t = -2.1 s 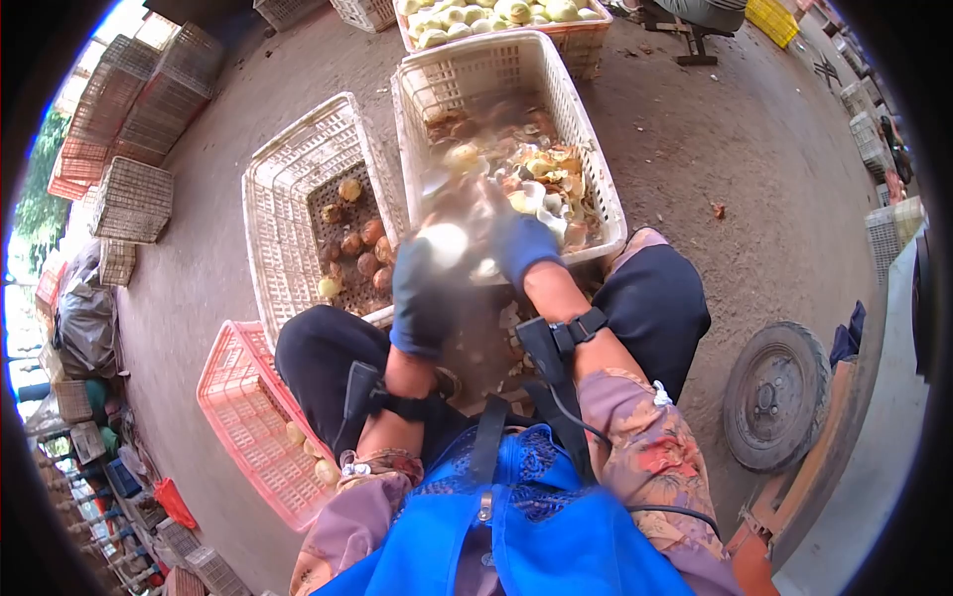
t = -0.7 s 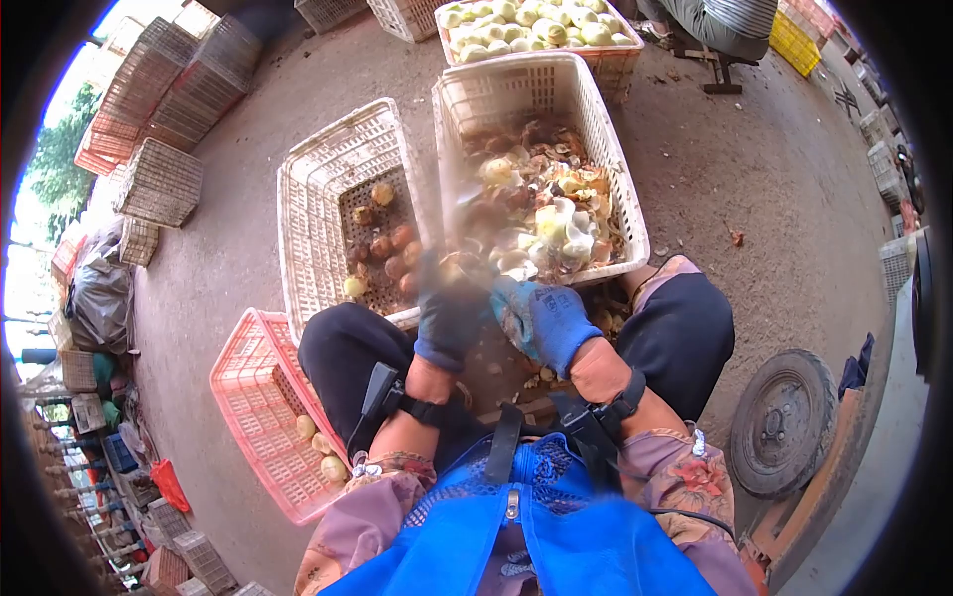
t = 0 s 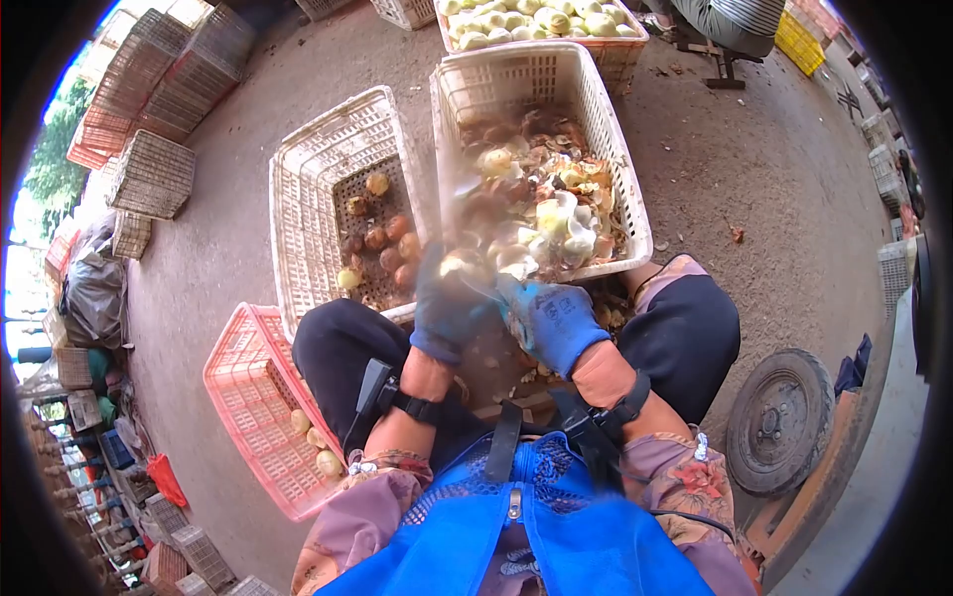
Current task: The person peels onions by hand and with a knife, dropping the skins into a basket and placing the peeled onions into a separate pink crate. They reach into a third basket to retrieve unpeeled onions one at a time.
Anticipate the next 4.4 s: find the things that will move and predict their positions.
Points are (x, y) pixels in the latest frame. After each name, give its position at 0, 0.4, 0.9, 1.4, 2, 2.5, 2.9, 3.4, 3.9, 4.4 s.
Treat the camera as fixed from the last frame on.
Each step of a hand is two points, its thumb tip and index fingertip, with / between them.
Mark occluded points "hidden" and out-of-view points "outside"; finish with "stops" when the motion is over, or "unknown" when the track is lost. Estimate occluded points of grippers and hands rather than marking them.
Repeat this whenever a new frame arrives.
pale peeled onion: (462, 268) (466, 263) (463, 264) (473, 259) (481, 250) (480, 257) (487, 245) (475, 256) (472, 251) (478, 258)
curved paring knife: (493, 295) hidden hidden hidden hidden hidden hidden hidden (530, 215) (504, 275)
left hand: (474, 259)/(486, 250) (451, 249)/(463, 247) (450, 248)/(471, 251) (470, 246)/(475, 246) (483, 244)/(478, 236) (477, 249)/(479, 247) (495, 249)/(490, 239) (490, 270)/(489, 250) (481, 279)/(468, 236) (495, 283)/(469, 241)
right hand: (512, 310)/(509, 290) (505, 308)/(510, 296) (504, 306)/(505, 293) (510, 288)/(508, 272) (502, 278)/(504, 277) (514, 284)/(518, 276) (513, 251)/(511, 254) (505, 253)/(509, 258) (525, 248)/(508, 229) (514, 291)/(509, 284)

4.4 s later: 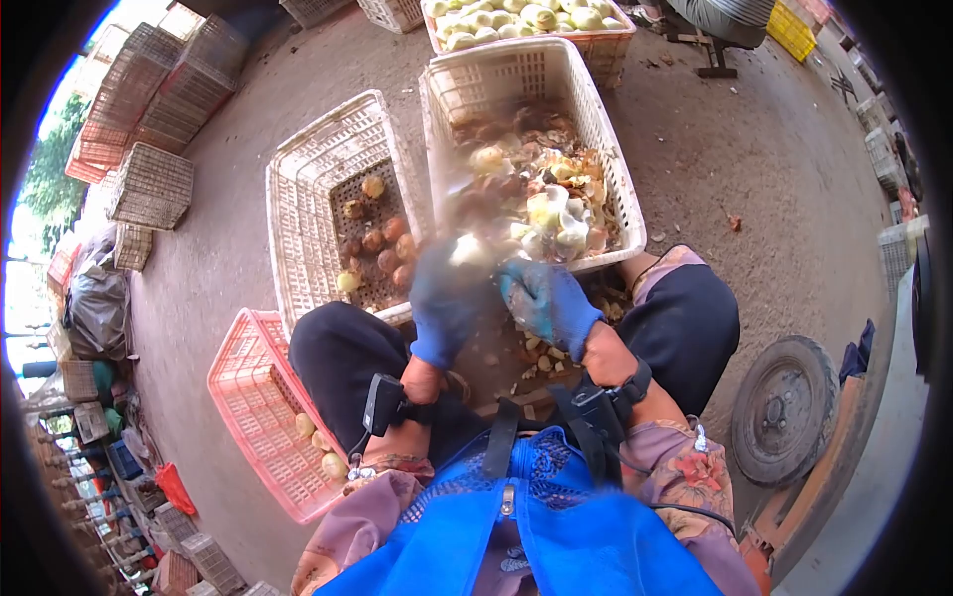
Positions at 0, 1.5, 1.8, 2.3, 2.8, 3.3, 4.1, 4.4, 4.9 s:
curved paring knife: (496, 270) (497, 280) (499, 273) hidden hidden hidden hidden (520, 259) (508, 219)
left hand: (486, 278)/(459, 237) (475, 272)/(458, 256) (472, 265)/(455, 252) (479, 261)/(462, 248) (486, 274)/(465, 251) (487, 272)/(466, 247) (481, 259)/(460, 245) (499, 276)/(475, 243) (492, 284)/(470, 241)
right hand: (505, 285)/(501, 278) (512, 300)/(515, 290) (513, 287)/(518, 275) (516, 278)/(519, 274) (516, 285)/(518, 280) (512, 279)/(517, 274) (508, 285)/(500, 265) (506, 263)/(496, 263) (505, 256)/(493, 244)

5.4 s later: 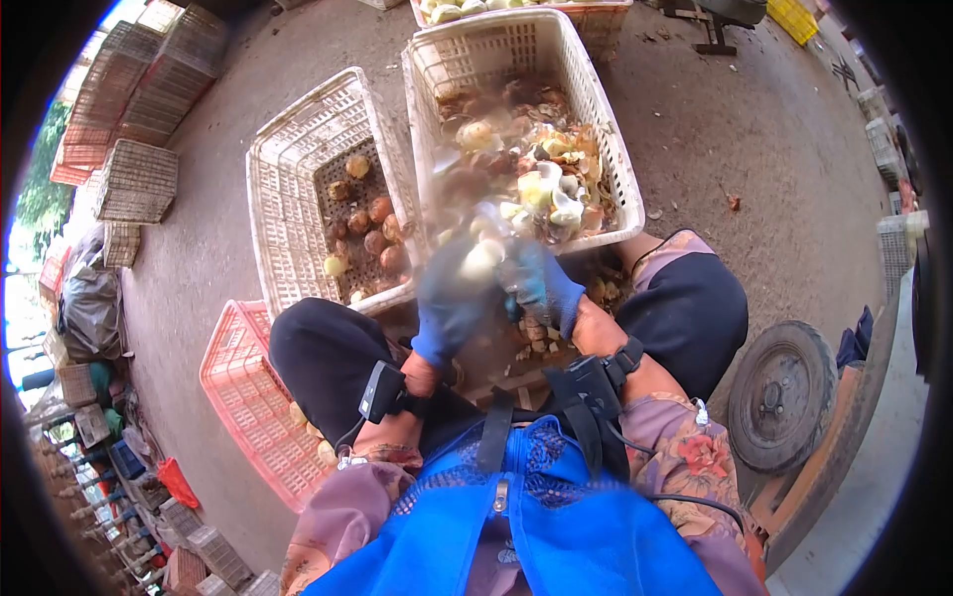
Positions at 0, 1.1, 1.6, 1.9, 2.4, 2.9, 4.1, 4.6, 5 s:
pale peeled onion: (481, 261) (486, 263) (471, 251) (462, 261) (471, 258) (475, 258) (472, 282) (453, 258) (451, 256)
curved paring knife: (496, 226) hidden hidden hidden hidden (542, 191) hidden (522, 208) (573, 172)
left hand: (487, 285)/(469, 241) (497, 276)/(493, 251) (483, 266)/(482, 246) (449, 279)/(450, 273) (475, 280)/(479, 264) (507, 285)/(490, 252) (473, 300)/(477, 270) (454, 263)/(468, 230) (472, 269)/(464, 237)
right hand: (499, 248)/(491, 256) (497, 261)/(493, 260) (497, 255)/(486, 231) (489, 273)/(469, 234) (494, 249)/(484, 227) (510, 223)/(504, 230) (499, 283)/(474, 259) (497, 253)/(492, 242) (536, 206)/(527, 195)

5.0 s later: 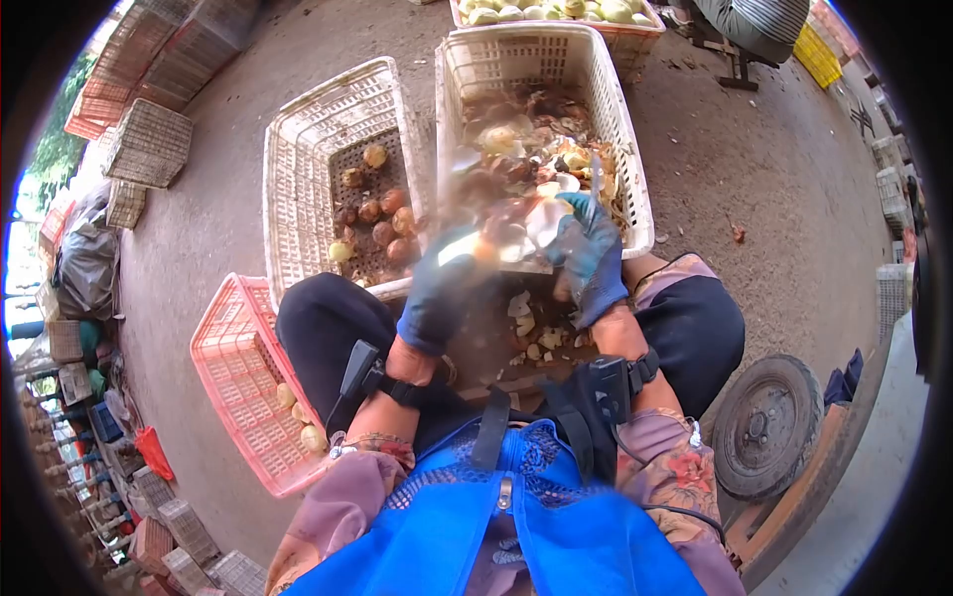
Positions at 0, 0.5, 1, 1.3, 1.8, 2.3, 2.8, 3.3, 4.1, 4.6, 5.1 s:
pale peeled onion: (466, 253) (471, 268) (468, 263) (469, 265) (467, 252) (474, 264) (454, 296) (458, 319) (443, 319) (232, 369) hidden
curved paring knife: (594, 186) (583, 193) (572, 199) (566, 203) (530, 226) (545, 240) (496, 312) (494, 337) (486, 323) (589, 335) (561, 299)
left hand: (486, 268)/(481, 236) (481, 275)/(479, 244) (480, 271)/(472, 245) (482, 280)/(476, 244) (485, 261)/(452, 209) (496, 293)/(468, 228) (488, 335)/(447, 270) (477, 339)/(443, 297) (459, 339)/(443, 305) (217, 385)/(222, 361) (215, 379)/(226, 368)
right hand: (555, 214)/(548, 202) (504, 285)/(486, 248) (502, 266)/(497, 252) (531, 234)/(536, 237) (508, 262)/(499, 246) (508, 288)/(501, 236) (510, 323)/(491, 288) (512, 347)/(503, 330) (501, 334)/(491, 314) (558, 290)/(558, 268) (528, 282)/(528, 250)

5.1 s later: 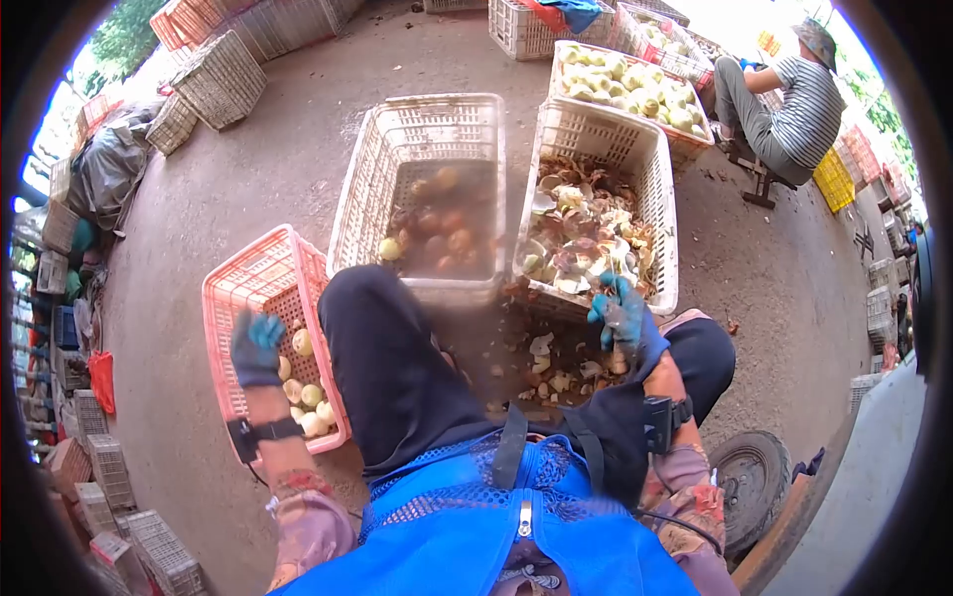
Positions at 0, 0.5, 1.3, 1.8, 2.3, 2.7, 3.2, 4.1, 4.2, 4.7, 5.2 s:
curved paring knife: (616, 320) (617, 247) (617, 249) (568, 266) (524, 326) (547, 317) (536, 321) (546, 322) (543, 319) (556, 313) (569, 306)
brown-skinned onion: hidden hidden (460, 210) (463, 211) (508, 277) (514, 285) (519, 289) (528, 308) (527, 305) (533, 293) (544, 297)
left hand: (242, 312)/(254, 307) (451, 217)/(449, 207) (477, 238)/(470, 216) (466, 218)/(468, 202) (505, 287)/(501, 261) (481, 261)/(516, 264) (514, 287)/(517, 279) (517, 277)/(534, 280) (511, 274)/(531, 278) (521, 260)/(537, 259) (531, 255)/(546, 253)
right hand: (598, 300)/(597, 280) (606, 258)/(608, 244) (604, 265)/(607, 252) (573, 290)/(569, 271) (535, 359)/(544, 320) (559, 343)/(562, 324) (549, 350)/(556, 345) (565, 335)/(567, 320) (561, 333)/(564, 320) (549, 315)/(554, 301) (578, 319)/(575, 304)

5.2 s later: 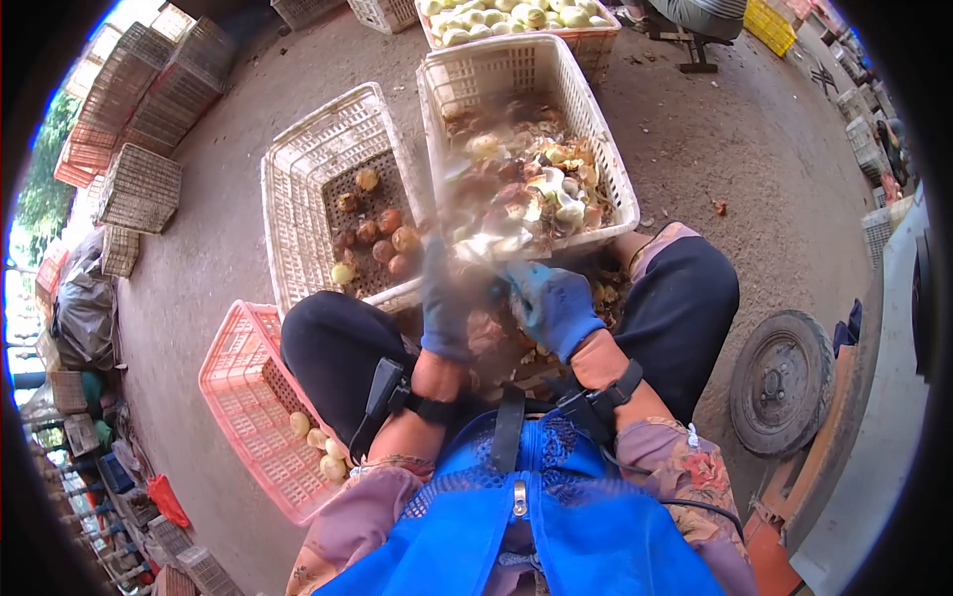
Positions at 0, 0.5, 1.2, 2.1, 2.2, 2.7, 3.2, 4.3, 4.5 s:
curved paring knife: (503, 276) (539, 219) (432, 408) (374, 358) (454, 236) (497, 220) (491, 209) (503, 281) (510, 279)
brown-skinned onion: (472, 277) (475, 262) (449, 287) (433, 292) (431, 292) (408, 269) (442, 285) (465, 275) (466, 280)
left hand: (436, 242)/(457, 229) (465, 249)/(469, 241) (435, 259)/(454, 255) (419, 280)/(447, 270) (405, 262)/(436, 249) (367, 271)/(417, 240) (441, 284)/(444, 257) (469, 273)/(474, 260) (437, 264)/(465, 261)
right hand: (519, 285)/(510, 270) (530, 243)/(527, 246) (425, 370)/(425, 341) (470, 370)/(508, 344) (527, 284)/(544, 248) (474, 266)/(472, 230) (481, 250)/(470, 243) (474, 285)/(481, 271) (488, 273)/(491, 268)

